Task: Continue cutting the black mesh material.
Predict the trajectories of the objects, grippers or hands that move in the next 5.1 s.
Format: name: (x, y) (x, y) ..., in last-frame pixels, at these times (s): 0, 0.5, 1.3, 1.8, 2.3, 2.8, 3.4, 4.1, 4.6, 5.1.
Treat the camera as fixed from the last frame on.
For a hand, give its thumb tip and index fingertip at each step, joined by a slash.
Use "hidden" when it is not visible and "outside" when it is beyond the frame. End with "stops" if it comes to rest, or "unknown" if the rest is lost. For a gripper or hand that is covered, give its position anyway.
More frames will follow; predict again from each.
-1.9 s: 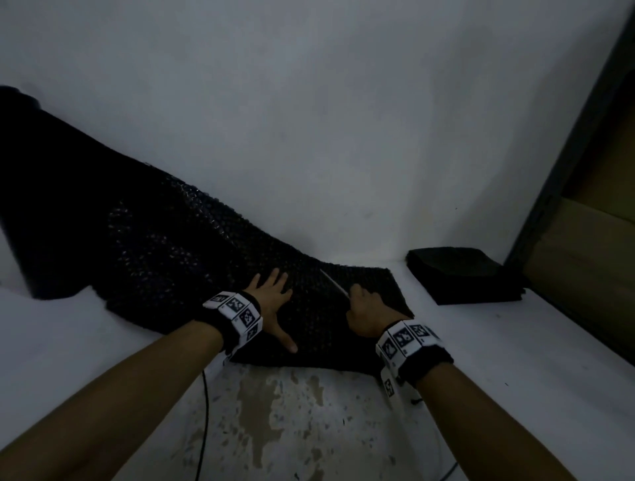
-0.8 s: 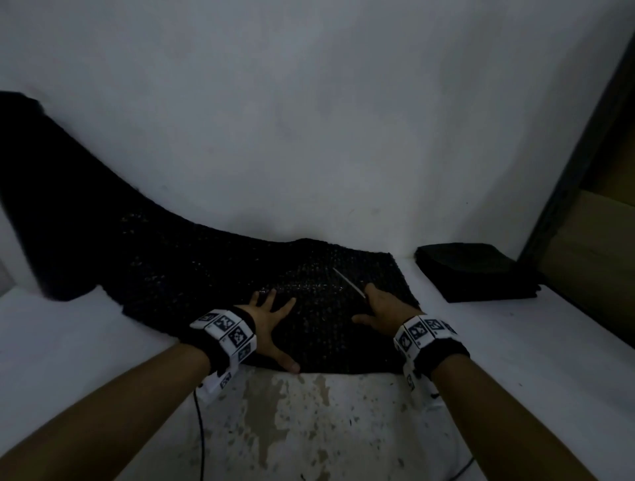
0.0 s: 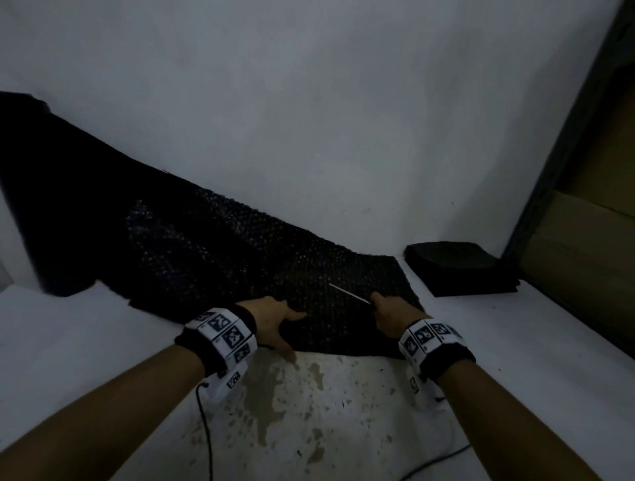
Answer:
black-handled scissors: (359, 298) (367, 300) (365, 286) (341, 304) (359, 318) (348, 359) (337, 348) (337, 349) (342, 350) (352, 352)
left hand: (298, 357)/(304, 310) (281, 341)/(293, 318) (324, 350)/(316, 305) (315, 359)/(312, 340) (321, 340)/(319, 340) (320, 324)/(320, 329) (319, 327)/(321, 333) (317, 332)/(316, 329) (317, 330)/(317, 326) (326, 333)/(328, 324)
right hand: (376, 314)/(377, 307) (384, 310)/(383, 305) (369, 303)/(372, 315) (353, 312)/(348, 311) (358, 324)/(349, 330) (350, 349)/(338, 381) (335, 344)/(327, 365) (333, 344)/(325, 363) (337, 348)/(329, 366) (349, 346)/(339, 366)

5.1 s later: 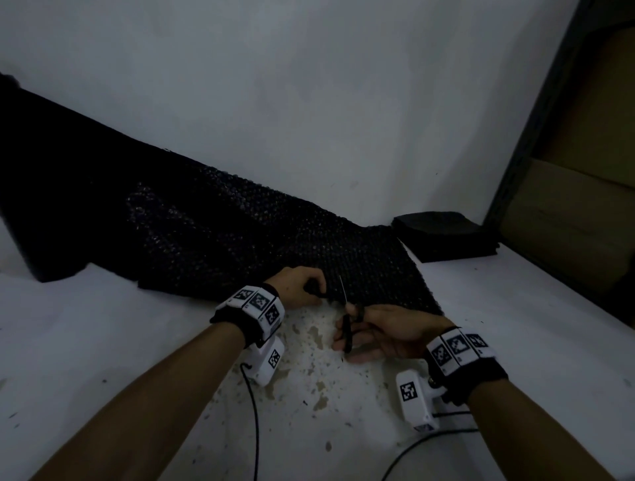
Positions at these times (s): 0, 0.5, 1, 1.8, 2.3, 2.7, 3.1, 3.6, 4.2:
black-handled scissors: (348, 312) (345, 309) (344, 311) (343, 313) (344, 317) (341, 311) (336, 304) stops
left hand: (322, 299)/(323, 292) (323, 300)/(321, 296) (322, 300)/(321, 298) (324, 298)/(323, 295) (324, 298)/(322, 295) (323, 296)/(322, 294) (323, 294)/(321, 292) (318, 293)/(326, 277) (319, 290)/(323, 297)
right hand: (346, 306)/(336, 327) (342, 305)/(335, 327) (338, 307)/(334, 327) (338, 310)/(332, 327) (335, 313)/(332, 329) (332, 303)/(327, 318) (330, 297)/(322, 308) (330, 291)/(323, 306) (332, 297)/(328, 311)

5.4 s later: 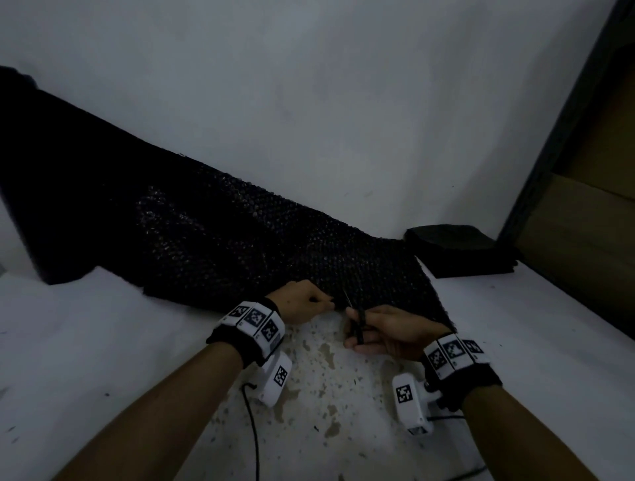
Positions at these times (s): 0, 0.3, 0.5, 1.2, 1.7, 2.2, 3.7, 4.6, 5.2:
black-handled scissors: (355, 314) (353, 312) (355, 315) (352, 310) (348, 304) (348, 299) (344, 288) (344, 286) (339, 280)
left hand: (334, 300)/(336, 308) (333, 301)/(335, 314) (334, 301)/(333, 316) (331, 299)/(320, 314) (330, 293)/(327, 310) (330, 294)/(324, 311) (328, 302)/(326, 279) (320, 305)/(327, 291) (314, 284)/(323, 277)
right hand: (346, 308)/(344, 327) (344, 307)/(341, 324) (344, 309)/(340, 324) (340, 303)/(337, 321) (337, 293)/(334, 314) (337, 291)/(332, 306) (333, 280)/(331, 298) (334, 281)/(332, 298) (328, 273)/(334, 294)

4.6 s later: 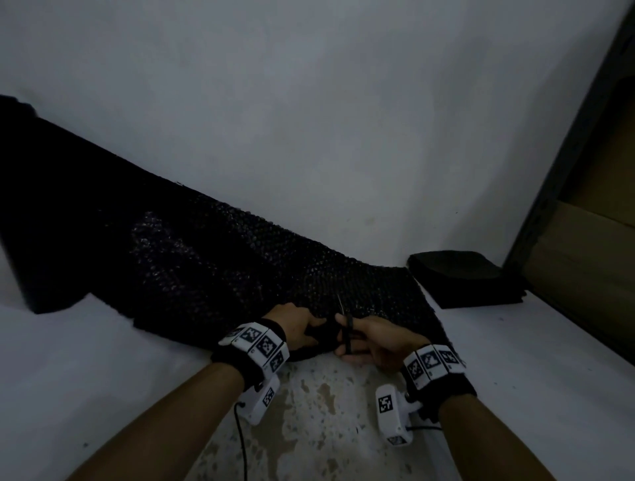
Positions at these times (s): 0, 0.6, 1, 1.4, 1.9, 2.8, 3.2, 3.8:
black-handled scissors: (345, 320) (340, 313) (342, 312) (343, 315) (339, 309) stops
long black mesh sheet: (218, 275) (216, 276) (216, 275) (213, 275) (213, 275) (210, 275) (212, 278) (206, 271)
left hand: (320, 339)/(328, 323) (314, 316)/(323, 308) (323, 310)/(327, 288) (325, 315)/(326, 294) (322, 315)/(325, 295) (321, 314)/(327, 294) (318, 317)/(321, 299) (323, 233)/(318, 226)
right hand: (335, 315)/(333, 333) (328, 305)/(335, 327) (330, 306)/(337, 326) (331, 310)/(336, 326) (329, 300)/(331, 324) (327, 300)/(329, 314) (329, 310)/(330, 324) (339, 323)/(335, 327)

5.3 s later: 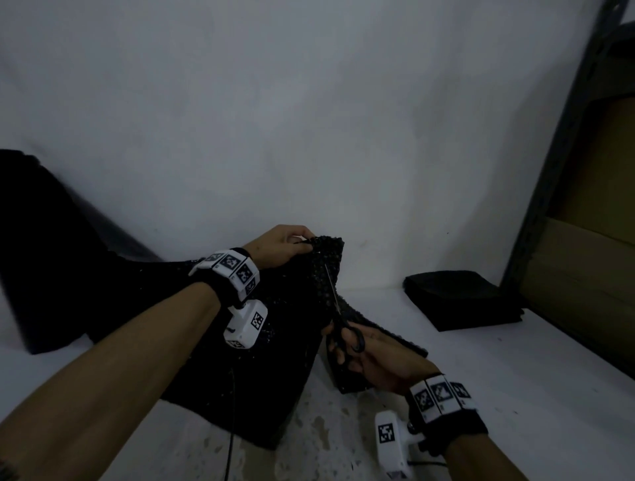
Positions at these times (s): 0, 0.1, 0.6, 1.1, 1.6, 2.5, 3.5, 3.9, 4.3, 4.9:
long black mesh sheet: (213, 332) (213, 332) (214, 335) (210, 335) (208, 335) (209, 337) (208, 338) (204, 340) (203, 342) (184, 308)
left hand: (310, 245)/(312, 245) (307, 244)/(310, 244) (308, 250)/(307, 252) (309, 253)/(308, 253) (306, 253)/(307, 254) (311, 254)/(310, 255) (312, 253)/(311, 257) (313, 254)/(312, 259) (313, 260)/(312, 265) (294, 277)/(291, 271)
right hand: (342, 325)/(322, 330) (342, 325)/(322, 330) (336, 337)/(324, 340) (337, 331)/(320, 333) (340, 322)/(321, 328) (333, 319)/(319, 320) (327, 317)/(317, 316) (329, 302)/(316, 306) (325, 312)/(314, 313) (330, 308)/(332, 320)

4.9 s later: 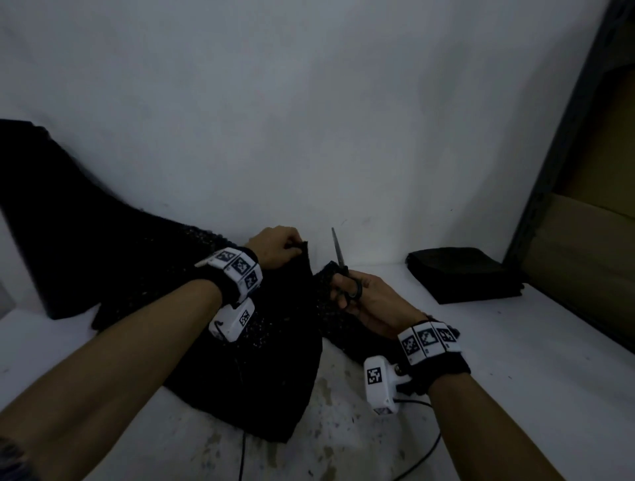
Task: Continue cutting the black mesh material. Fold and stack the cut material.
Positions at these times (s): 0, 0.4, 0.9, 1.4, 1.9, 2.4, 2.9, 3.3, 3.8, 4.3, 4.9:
black-handled scissors: (342, 267) (346, 265) (331, 282) (303, 327) (265, 311) (270, 323) stops
long black mesh sheet: (193, 276) (188, 289) (188, 289) (188, 300) (161, 286) stops
rectangular black mesh piece: (355, 327) (355, 327) (355, 327) (366, 338) (383, 333) (380, 339) (387, 357) (388, 358) (380, 358) (368, 350) (364, 343)
left hand: (299, 249)/(296, 244) (349, 268)/(347, 280) (342, 290)/(343, 289) (310, 349)/(282, 332) (273, 329)/(248, 322) (355, 387)/(348, 367) (336, 306)/(328, 314) (340, 347)/(328, 344) (330, 334)/(328, 330) (319, 342)/(318, 337) (312, 330)/(307, 332)
right hand: (334, 277)/(335, 288) (331, 274)/(335, 294) (329, 295)/(327, 303) (370, 329)/(370, 325) (364, 359)/(372, 324) (378, 368)/(382, 346) (405, 336)/(400, 340) (422, 350)/(420, 346) (423, 349)/(419, 343) (405, 338)/(418, 337) (411, 331)/(414, 329)

